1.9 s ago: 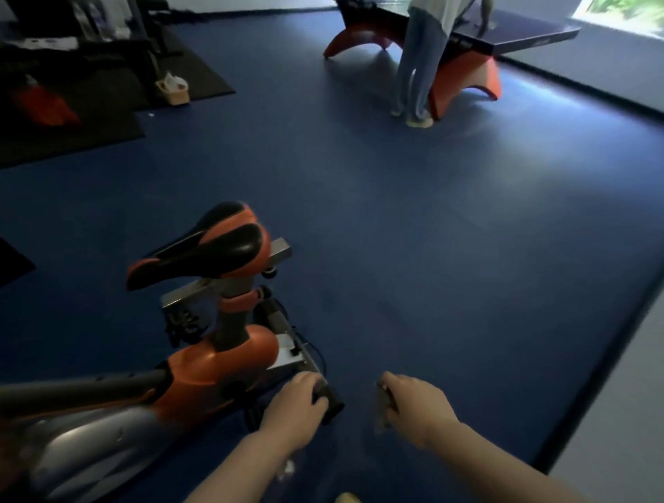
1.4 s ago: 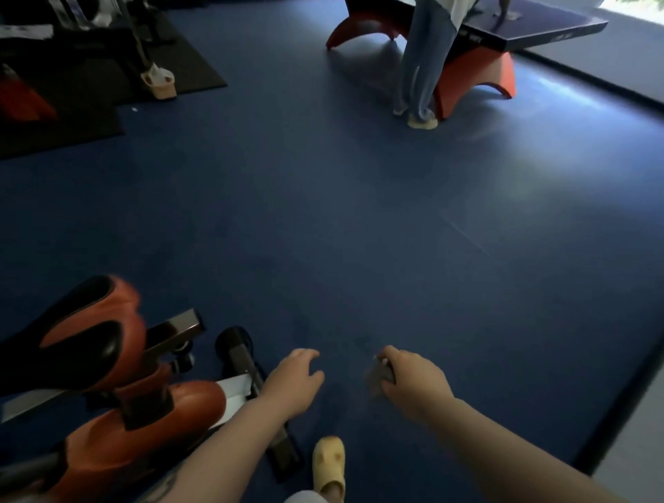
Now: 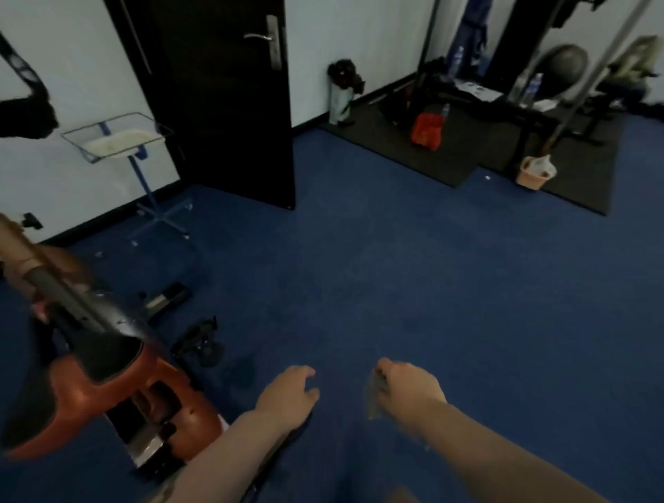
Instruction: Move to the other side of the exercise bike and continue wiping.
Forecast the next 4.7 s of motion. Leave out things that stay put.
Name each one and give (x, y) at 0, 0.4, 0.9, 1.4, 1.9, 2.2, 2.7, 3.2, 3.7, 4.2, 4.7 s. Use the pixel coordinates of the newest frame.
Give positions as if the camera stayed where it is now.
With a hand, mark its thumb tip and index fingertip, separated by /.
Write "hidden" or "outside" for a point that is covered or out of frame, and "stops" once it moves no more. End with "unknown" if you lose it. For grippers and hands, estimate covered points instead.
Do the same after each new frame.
gray cleaning cloth: (375, 394) (354, 272) (258, 220) (190, 189) (88, 109) outside outside (3, 115) (46, 128) (1, 81) (1, 110)
left hand: (318, 384)/(315, 368) (306, 283)/(299, 279) (233, 241)/(222, 243) (155, 193)/(143, 195) (56, 157)/(40, 155) outside outside outside (6, 115)/outside outside outside
right hand: (385, 384)/(381, 374) (357, 261)/(351, 259) (257, 212)/(252, 213) (187, 183)/(183, 184) (78, 97)/(63, 91) outside (2, 117)/outside (25, 124)/(12, 122) (40, 125)/(35, 131) outside outside/(10, 108)

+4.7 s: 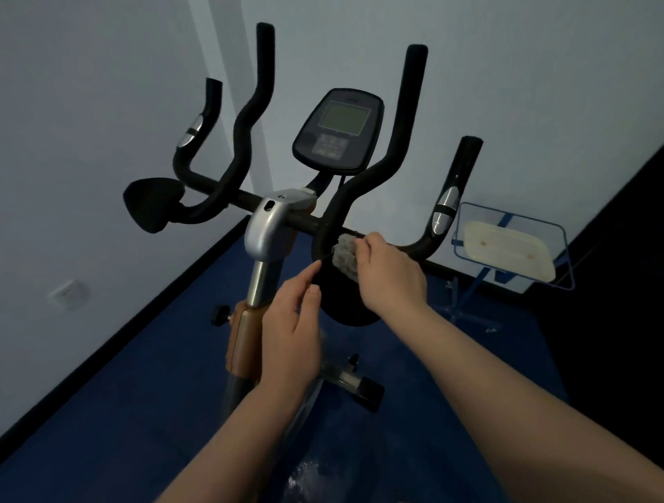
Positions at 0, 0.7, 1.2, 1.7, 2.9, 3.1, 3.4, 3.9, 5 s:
gray cleaning cloth: (347, 256) (370, 279) (354, 312) (347, 316) (357, 224) (352, 228) (348, 227) (374, 239) (441, 182)
left hand: (312, 286)/(319, 259) (309, 288)/(318, 258) (304, 285)/(315, 260) (305, 290)/(317, 262) (350, 248)/(345, 227) (355, 249)/(352, 227) (357, 247)/(362, 235) (370, 230)/(367, 223) (439, 188)/(435, 180)
right hand: (363, 233)/(363, 253) (385, 281)/(393, 269) (362, 315)/(376, 304) (352, 307)/(352, 295) (350, 219)/(359, 212) (341, 229)/(351, 232) (347, 227)/(358, 238) (380, 252)/(379, 242) (448, 176)/(448, 169)

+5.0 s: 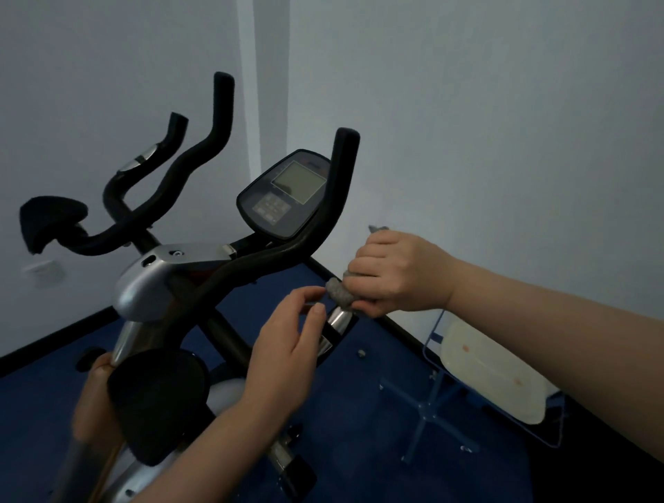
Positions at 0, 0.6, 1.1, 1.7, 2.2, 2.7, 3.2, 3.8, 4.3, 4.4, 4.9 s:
gray cleaning cloth: (340, 292) (372, 237) (373, 288) (330, 342) (284, 376) (250, 399) (290, 396) (290, 366) (271, 376) (272, 376) (291, 294)
left hand: (320, 304)/(328, 290) (319, 305)/(329, 295) (314, 331)/(332, 312) (218, 367)/(243, 356) (175, 373)/(197, 350) (169, 371)/(191, 343) (181, 360)/(200, 338) (186, 361)/(202, 350) (181, 361)/(201, 350) stops
right hand: (346, 289)/(358, 278) (392, 232)/(373, 236) (388, 281)/(367, 266) (346, 338)/(333, 319) (300, 366)/(304, 342) (268, 380)/(254, 354) (324, 375)/(276, 361) (289, 368)/(284, 349) (241, 355)/(261, 353) (239, 352)/(258, 347) (280, 253)/(277, 249)

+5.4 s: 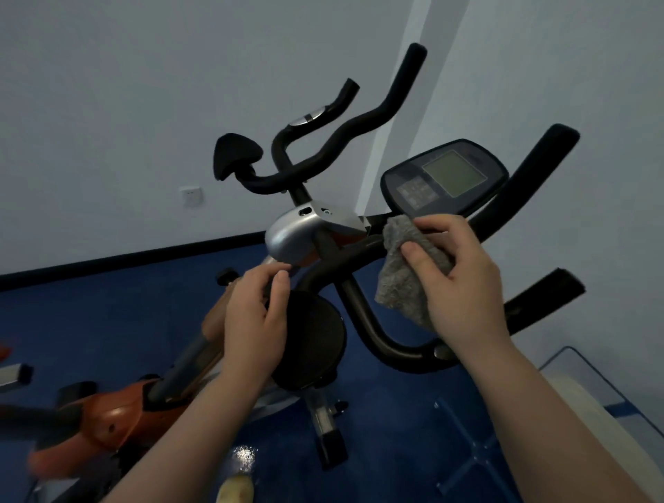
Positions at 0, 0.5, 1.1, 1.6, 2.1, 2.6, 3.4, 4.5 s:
gray cleaning cloth: (406, 273) (299, 287) (343, 279) (381, 254) (418, 254) (473, 240) (542, 170) (548, 123)
left hand: (279, 272)/(291, 265) (275, 275)/(289, 257) (312, 276)/(323, 239) (353, 257)/(364, 220) (364, 244)/(377, 219) (427, 244)/(440, 223) (484, 234)/(480, 208) (450, 246)/(474, 216)
right hand: (406, 240)/(410, 223) (304, 285)/(291, 274) (352, 265)/(327, 255) (391, 251)/(375, 231) (430, 250)/(422, 229) (495, 229)/(464, 220) (594, 137)/(551, 147) (580, 102)/(558, 123)

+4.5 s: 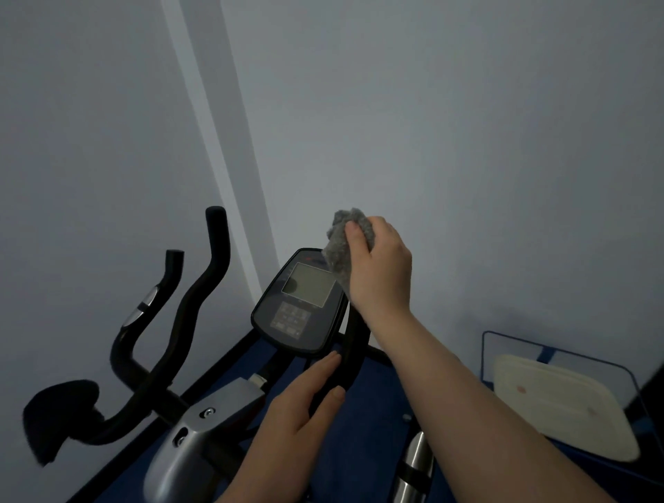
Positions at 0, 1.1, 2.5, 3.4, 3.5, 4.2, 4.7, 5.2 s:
gray cleaning cloth: (343, 241) (377, 278) (281, 447) outside outside (231, 488) (261, 434) (227, 389)
left hand: (339, 388)/(341, 346) (322, 404)/(328, 364) outside/(231, 462) outside/(222, 492) outside/(218, 500) outside (142, 477)/(160, 463) (197, 380)/(208, 366)
right hand: (353, 220)/(350, 236) (387, 263)/(364, 257) (295, 422)/(293, 429) outside (311, 494)/(331, 502) (223, 468)/(212, 472) (237, 419)/(247, 421) (225, 376)/(231, 380)

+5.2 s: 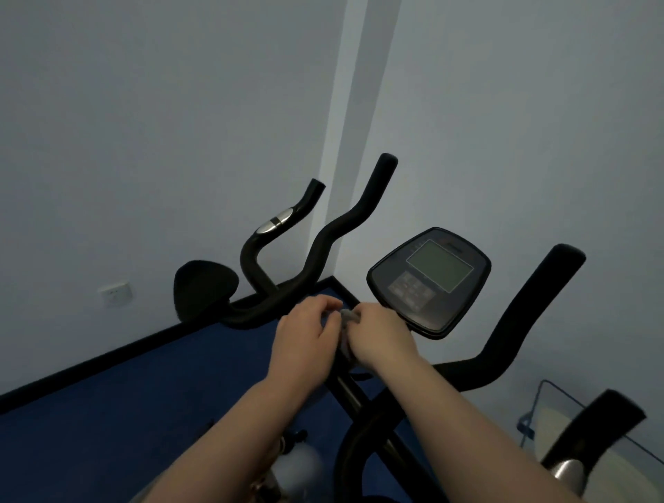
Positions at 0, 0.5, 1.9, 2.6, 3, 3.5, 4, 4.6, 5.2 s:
gray cleaning cloth: (347, 330) hidden (303, 354) (345, 319) (436, 287) (433, 287) (463, 257) (438, 310) (428, 264)
left hand: (337, 311)/(345, 302) (335, 281)/(348, 280) (284, 373)/(289, 343) (341, 324)/(347, 315) (375, 346)/(383, 315) (376, 338)/(375, 332) (378, 341)/(384, 321) (377, 345)/(380, 328) (374, 339)/(376, 326)
right hand: (351, 318)/(349, 323) (332, 324)/(323, 326) (305, 358)/(295, 320) (350, 330)/(348, 327) (433, 276)/(431, 271) (386, 318)/(372, 280) (417, 248)/(420, 224) (396, 326)/(416, 283) (374, 272)/(373, 246)

